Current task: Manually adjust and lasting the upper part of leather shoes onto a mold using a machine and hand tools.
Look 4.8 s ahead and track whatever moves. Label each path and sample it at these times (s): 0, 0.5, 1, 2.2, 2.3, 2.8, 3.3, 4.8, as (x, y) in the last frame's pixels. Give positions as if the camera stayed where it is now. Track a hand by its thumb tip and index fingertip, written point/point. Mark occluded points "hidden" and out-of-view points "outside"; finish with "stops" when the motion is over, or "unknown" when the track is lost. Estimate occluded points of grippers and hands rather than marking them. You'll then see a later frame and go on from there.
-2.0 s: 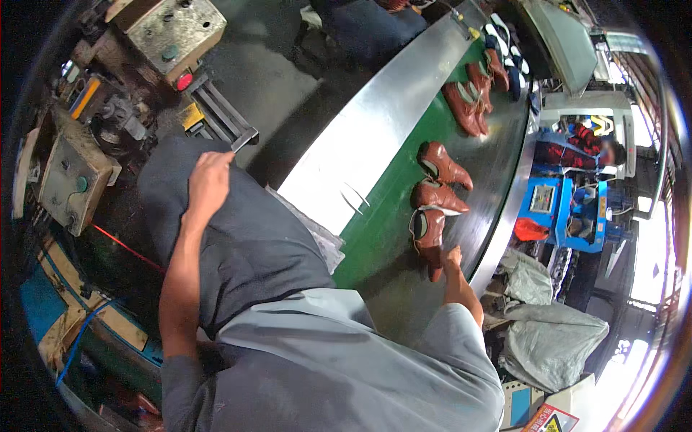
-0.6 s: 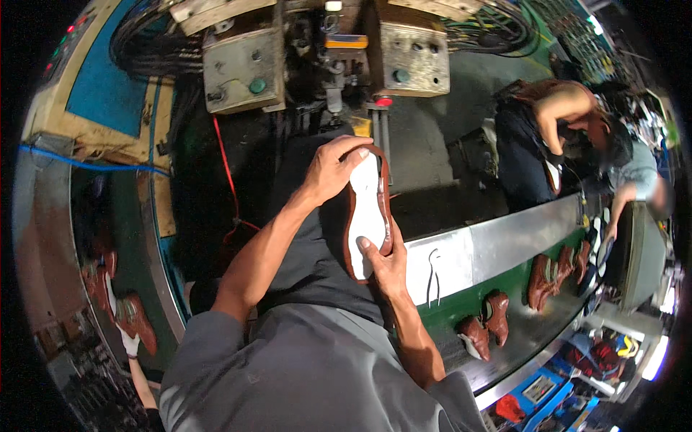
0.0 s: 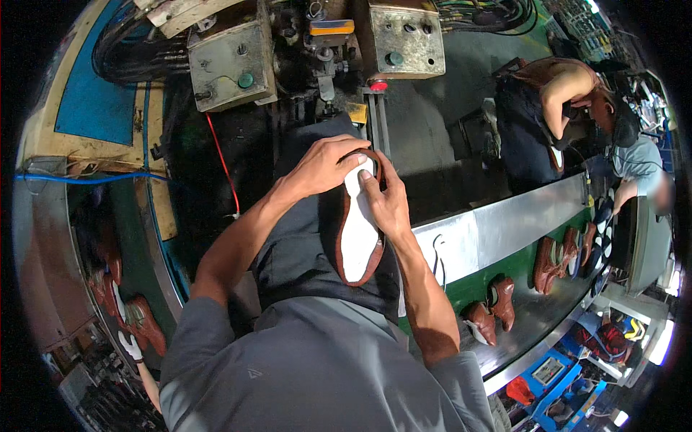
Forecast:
brown leather shoe: (360, 219) (365, 224) (367, 225) (368, 196) (370, 193) (374, 13) outside outside
left hand: (358, 159)/(367, 145) (364, 159)/(370, 148) (367, 160)/(372, 151) (349, 142)/(347, 135) (350, 143)/(351, 138) (330, 140)/(329, 126) (349, 119)/(347, 119) (312, 133)/(312, 121)
right hand: (365, 173)/(378, 153) (380, 180)/(387, 157) (376, 184)/(390, 158) (359, 254)/(352, 217) (361, 254)/(352, 219) (352, 56)/(349, 8) (332, 25)/outside outside

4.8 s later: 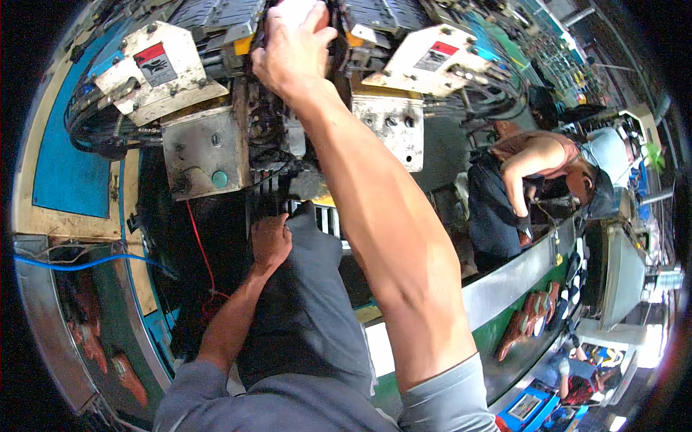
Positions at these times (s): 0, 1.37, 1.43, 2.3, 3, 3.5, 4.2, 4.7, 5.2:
brown leather shoe: (297, 19) hidden hidden hidden hidden hidden (277, 121) (277, 121) (196, 195)
brown leather shoe: hidden (413, 394) (407, 390) (326, 358) (336, 352) (329, 343) (329, 324) (381, 285) (275, 80)
left hand: (285, 229)/(284, 215) (292, 232)/(298, 217) (315, 248)/(324, 234) (329, 287)/(333, 275) (325, 285)/(337, 265) (333, 294)/(325, 267) (317, 257)/(315, 257) (259, 117)/(259, 113) (180, 202)/(201, 161)
right hand: (264, 54)/(276, 17) (400, 393)/(423, 396) (397, 391)/(417, 396) (344, 306)/(356, 279) (338, 308)/(355, 279) (332, 333)/(355, 295) (339, 352)/(323, 337) (374, 325)/(377, 298) (300, 142)/(284, 90)

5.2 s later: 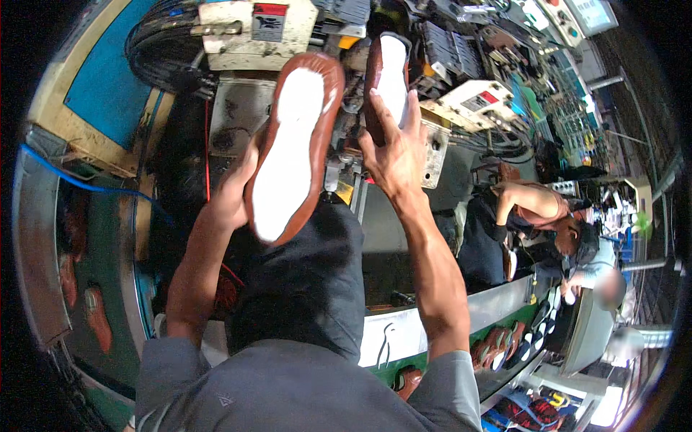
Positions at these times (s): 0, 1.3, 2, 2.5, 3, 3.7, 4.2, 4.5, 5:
brown leather shoe: (294, 147) (319, 180) (306, 251) (199, 284) (103, 343) stops
brown leather shoe: (387, 86) hidden (390, 60) stops
brown leather shoe: (409, 381) (409, 381) hidden hidden hidden (389, 382) (408, 373) (372, 324) (334, 309)
left hand: (257, 150)/(279, 124) (311, 208)/(288, 160) (297, 256)/(291, 214) (198, 282)/(178, 256) (128, 278)/(119, 264) (337, 264)/(350, 254) (402, 317)/(405, 311) (402, 273)/(411, 280) (345, 263)/(351, 252)
right hand: (368, 138)/(374, 93) (367, 50)/(375, 27) (347, 202)/(329, 177) (318, 240)/(319, 220) (417, 317)/(418, 311) (376, 401)/(396, 397) (382, 392)/(396, 387) (365, 346)/(367, 330) (345, 291)/(364, 268)

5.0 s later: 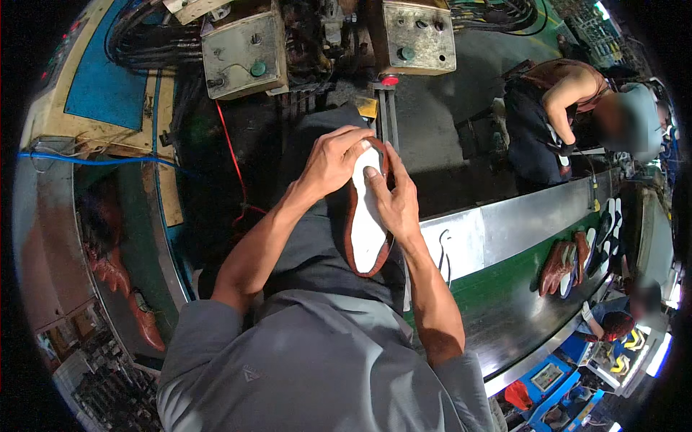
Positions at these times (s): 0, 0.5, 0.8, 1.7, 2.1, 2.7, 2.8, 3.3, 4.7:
brown leather shoe: outside outside outside outside outside outside outside outside (209, 128)
brown leather shoe: (369, 208) (371, 213) (368, 209) (370, 217) (366, 216) (372, 213) (366, 199) (316, 161) outside
left hand: (363, 143)/(368, 131) (375, 150)/(377, 139) (370, 149)/(377, 141) (377, 160)/(381, 149) (372, 156)/(375, 148) (376, 153)/(380, 144) (360, 137)/(363, 131) (289, 128)/(292, 125) (220, 163)/(235, 127)
right hand: (371, 175)/(390, 149) (396, 174)/(396, 163) (409, 169)/(391, 157) (390, 191)/(390, 180) (389, 209)/(382, 196) (376, 181)/(388, 163) (361, 217)/(376, 174) (336, 225)/(312, 188) (341, 17)/outside

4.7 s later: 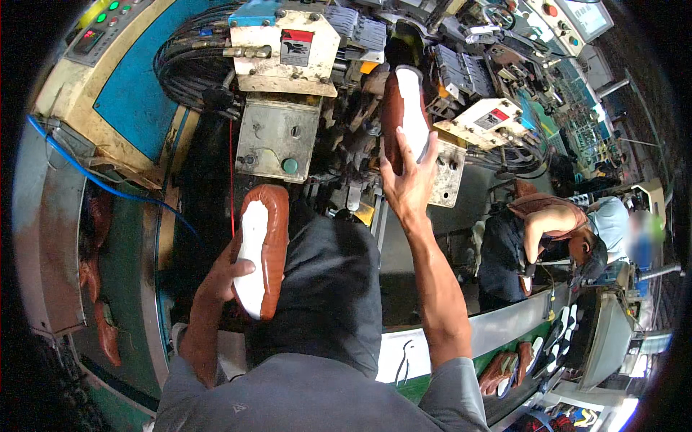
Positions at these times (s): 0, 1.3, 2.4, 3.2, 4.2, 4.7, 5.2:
brown leather shoe: (261, 251) (347, 285) (343, 302) (335, 301) (333, 308) (333, 311) (240, 295)
brown leather shoe: (405, 119) hidden hidden hidden hidden hidden (397, 141)
metal lasting pliers: (404, 362) (404, 362) (410, 319) (394, 252) (360, 292) (374, 306) (338, 298)
left hand: (253, 269)/(263, 226) (342, 281)/(328, 258) (335, 311)/(326, 275) (331, 309)/(322, 274) (331, 314)/(326, 275) (333, 325)/(325, 277) (241, 302)/(230, 265)
right hand: (387, 160)/(402, 127) (387, 70)/(402, 61) (392, 326)/(403, 309) (388, 262)/(394, 255) (362, 302)/(370, 295) (364, 313)/(370, 305) (348, 310)/(355, 302)

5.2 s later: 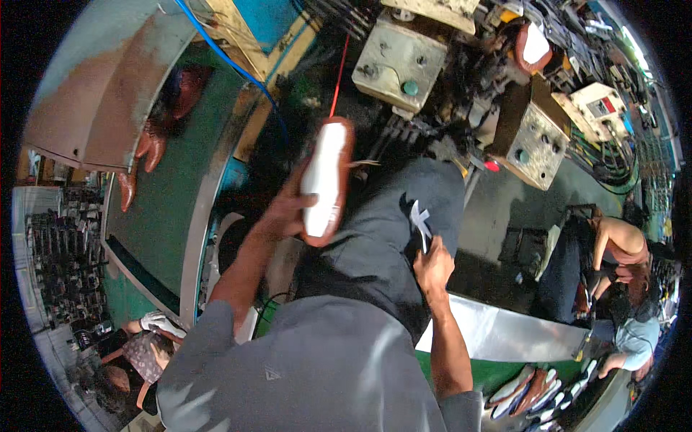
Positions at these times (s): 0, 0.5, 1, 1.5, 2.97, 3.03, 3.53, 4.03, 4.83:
brown leather shoe: (327, 180) (147, 238) (150, 228) stops
brown leather shoe: (533, 46) (533, 46) (554, 80) (590, 171) (434, 224) (431, 225) (430, 226) (407, 216) (141, 228)
metal lasting pliers: (422, 228) (418, 219) (428, 219) (472, 259) (470, 218) (450, 219) (451, 240) (443, 249) (470, 268)
left hand: (317, 201)/(315, 163) (179, 222)/(179, 213) (492, 46)/(492, 57) (490, 156)/(508, 104) (415, 226)/(417, 197) (415, 226)/(417, 198) (411, 242)/(415, 201) (392, 241)/(399, 192) (168, 248)/(166, 245)
right hand: (420, 252)/(431, 245) (408, 243)/(420, 238) (409, 243)/(423, 238) (453, 255)/(453, 260) (450, 237)/(458, 235) (442, 246)/(450, 242) (442, 260)/(453, 258) (435, 273)/(443, 266) (460, 270)/(456, 272)

